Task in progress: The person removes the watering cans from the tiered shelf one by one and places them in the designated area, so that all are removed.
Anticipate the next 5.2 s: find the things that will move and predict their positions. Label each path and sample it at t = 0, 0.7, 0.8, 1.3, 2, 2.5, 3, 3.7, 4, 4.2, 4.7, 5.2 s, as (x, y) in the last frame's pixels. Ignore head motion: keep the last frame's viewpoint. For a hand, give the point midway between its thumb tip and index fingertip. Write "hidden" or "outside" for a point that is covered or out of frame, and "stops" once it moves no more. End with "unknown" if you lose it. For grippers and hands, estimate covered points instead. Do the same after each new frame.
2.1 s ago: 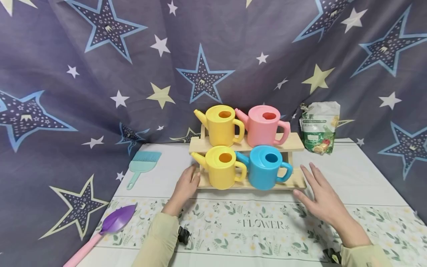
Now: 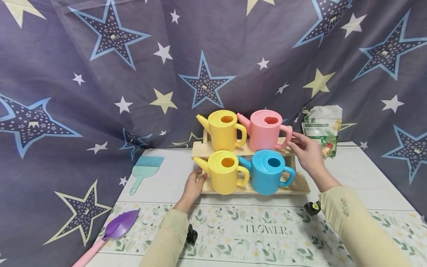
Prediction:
pink watering can: (266, 130) (266, 130) (268, 129) (286, 127) (319, 133) (338, 138) (334, 151) (317, 157) (314, 156) stops
right hand: (284, 137) (281, 137) (282, 137) (300, 138) (336, 147) (353, 155) (350, 166) (332, 168) (329, 168) (329, 170) (332, 166) (306, 149)

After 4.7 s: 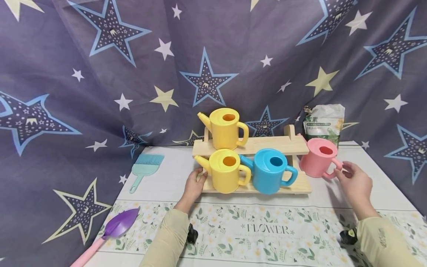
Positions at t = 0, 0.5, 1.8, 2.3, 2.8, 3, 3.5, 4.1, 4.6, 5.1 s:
yellow watering can: (225, 128) (225, 128) (225, 128) (225, 128) (231, 127) (238, 123) (265, 120) (315, 122) (363, 135) (371, 151)
right hand: (334, 165) (309, 148) (241, 130) (239, 133) (244, 132) (252, 128) (281, 128) (338, 132) (390, 149) (397, 165)

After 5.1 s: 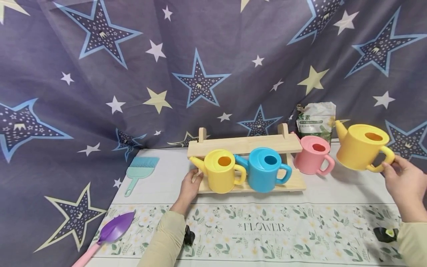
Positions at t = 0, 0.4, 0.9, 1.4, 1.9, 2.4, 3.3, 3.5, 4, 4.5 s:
yellow watering can: (361, 147) (353, 155) (348, 159) stops
blue watering can: (264, 170) (264, 170) (264, 170) (264, 170) (264, 170) (264, 170) (265, 170) (266, 170) (283, 172) (320, 176)
right hand: (386, 160) (374, 166) (369, 172) (369, 163) (310, 175) (287, 173) (283, 174) (285, 175) (304, 179) (344, 188)

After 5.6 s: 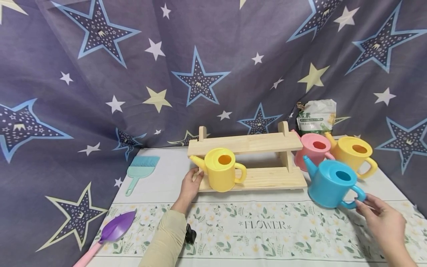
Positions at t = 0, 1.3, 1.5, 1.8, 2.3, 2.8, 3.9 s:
yellow watering can: (221, 170) (221, 170) (221, 170) (221, 170) (221, 170) (221, 170) (235, 172)
right hand: (357, 197) (328, 182) (313, 180) (289, 178) (256, 174) (240, 171) (253, 177)

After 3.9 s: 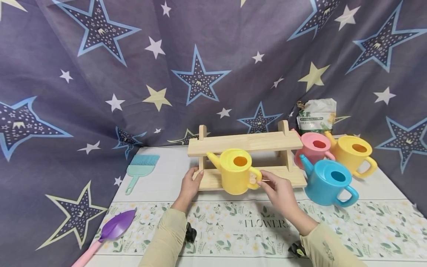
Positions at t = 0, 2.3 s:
yellow watering can: (236, 171) (386, 178)
right hand: (253, 176) (414, 195)

